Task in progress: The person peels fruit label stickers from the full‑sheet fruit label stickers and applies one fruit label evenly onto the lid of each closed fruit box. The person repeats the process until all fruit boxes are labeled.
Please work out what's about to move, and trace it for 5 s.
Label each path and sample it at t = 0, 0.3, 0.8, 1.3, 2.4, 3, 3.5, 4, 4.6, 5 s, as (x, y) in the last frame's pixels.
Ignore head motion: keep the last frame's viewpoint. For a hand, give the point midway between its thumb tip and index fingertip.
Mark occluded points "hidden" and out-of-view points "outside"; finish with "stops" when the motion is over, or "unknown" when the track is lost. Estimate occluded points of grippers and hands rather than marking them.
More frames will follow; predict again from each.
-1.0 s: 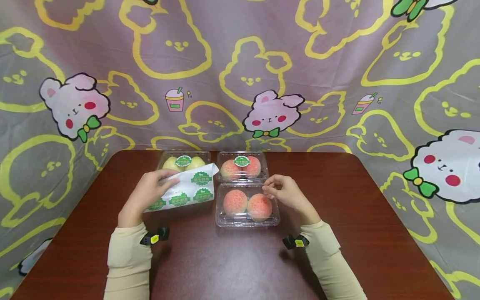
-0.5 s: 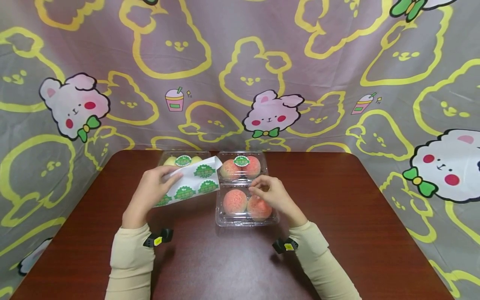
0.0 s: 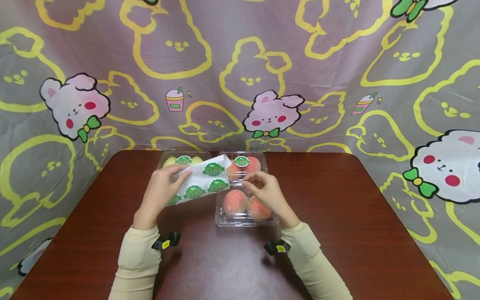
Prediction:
white sheet of green stickers: (198, 180) (205, 183) (213, 187) (216, 189) (217, 189) (219, 189) (219, 189) (218, 188) (216, 189) (214, 188)
green fruit label sticker: (214, 169) (220, 173) (229, 177) (234, 178) (234, 178) (236, 180) (235, 179) (234, 178) (231, 181) (229, 182)
left hand: (188, 171) (195, 173) (205, 176) (209, 178) (212, 178) (215, 179) (215, 179) (213, 178) stops

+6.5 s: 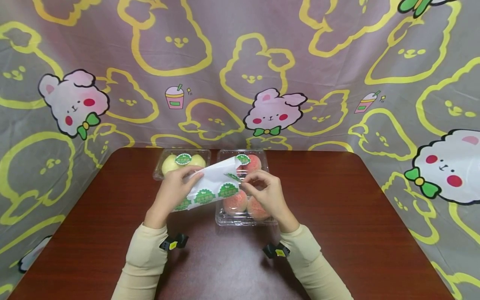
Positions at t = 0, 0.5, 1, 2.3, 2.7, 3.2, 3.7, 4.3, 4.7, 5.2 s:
white sheet of green stickers: (205, 185) (197, 184) (188, 184) (180, 200) (180, 204) (180, 202) (178, 199) stops
green fruit label sticker: (233, 178) (236, 175) (239, 173) (245, 171) (245, 171) (246, 171) (247, 172) (250, 173) (249, 174) (247, 177)
left hand: (201, 173) (192, 173) (185, 173) (179, 187) (179, 190) (178, 186) (180, 183) (193, 184) (204, 186) (216, 193)
right hand: (243, 184) (245, 181) (249, 180) (253, 177) (254, 177) (255, 177) (255, 178) (258, 179) (258, 180) (255, 182)

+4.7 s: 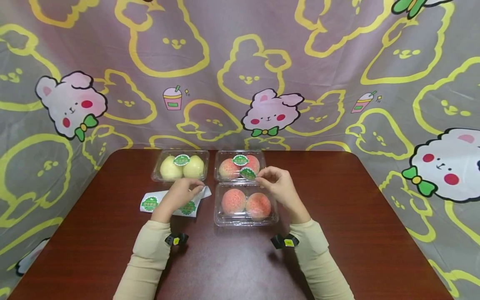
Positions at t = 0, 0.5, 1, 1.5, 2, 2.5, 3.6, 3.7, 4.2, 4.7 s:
green fruit label sticker: (247, 174) (245, 177) (245, 188) (245, 196) stops
left hand: (202, 187) (215, 193) stops
right hand: (256, 180) (253, 182) (254, 190) (252, 195) stops

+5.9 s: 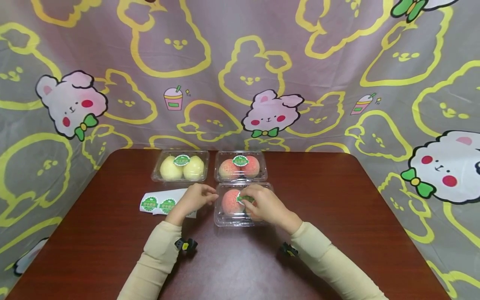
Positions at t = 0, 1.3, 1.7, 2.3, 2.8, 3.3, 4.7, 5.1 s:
green fruit label sticker: (243, 198) (244, 197) (245, 197) (246, 198) (246, 198) (246, 198) (249, 198) (256, 198)
clear plastic box of peaches: (246, 206) (246, 206) (246, 206) (246, 206) (246, 206) (246, 206) (249, 206) (256, 205)
left hand: (216, 195) (216, 195) (216, 195) (216, 195) (214, 193) (213, 193) (219, 201) (225, 201)
right hand: (240, 199) (241, 209) (243, 210) (249, 209) (257, 199) (271, 194) (277, 201) (283, 201)

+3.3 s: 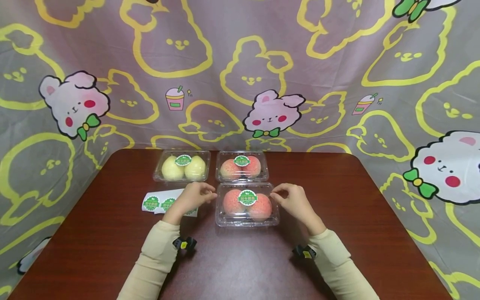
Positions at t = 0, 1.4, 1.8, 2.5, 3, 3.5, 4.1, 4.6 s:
green fruit label sticker: (247, 197) (250, 198) (257, 198) (264, 197) (267, 198) (277, 198) (283, 197) (289, 197)
clear plastic box of peaches: (247, 206) (250, 206) (257, 205) (264, 205) (268, 205) (277, 205) (283, 205) (288, 204)
left hand: (214, 193) (220, 201) (226, 201) (233, 203) (237, 204) (247, 205) (254, 209) (260, 210)
right hand: (272, 194) (278, 201) (285, 201) (292, 205) (295, 205) (304, 205) (311, 206) (316, 203)

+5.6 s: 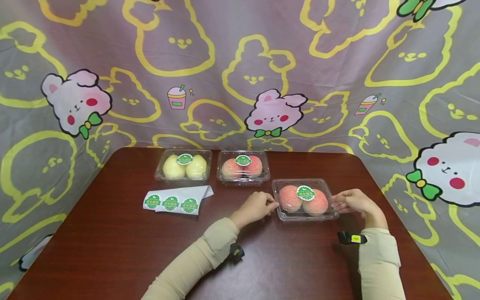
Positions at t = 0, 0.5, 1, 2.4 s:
green fruit label sticker: (305, 193) (305, 192) (306, 190) (303, 175)
clear plastic box of peaches: (305, 200) (305, 200) (305, 197) (302, 181)
left hand: (277, 207) (279, 213) (282, 212) (280, 196)
right hand: (334, 201) (334, 204) (334, 201) (330, 188)

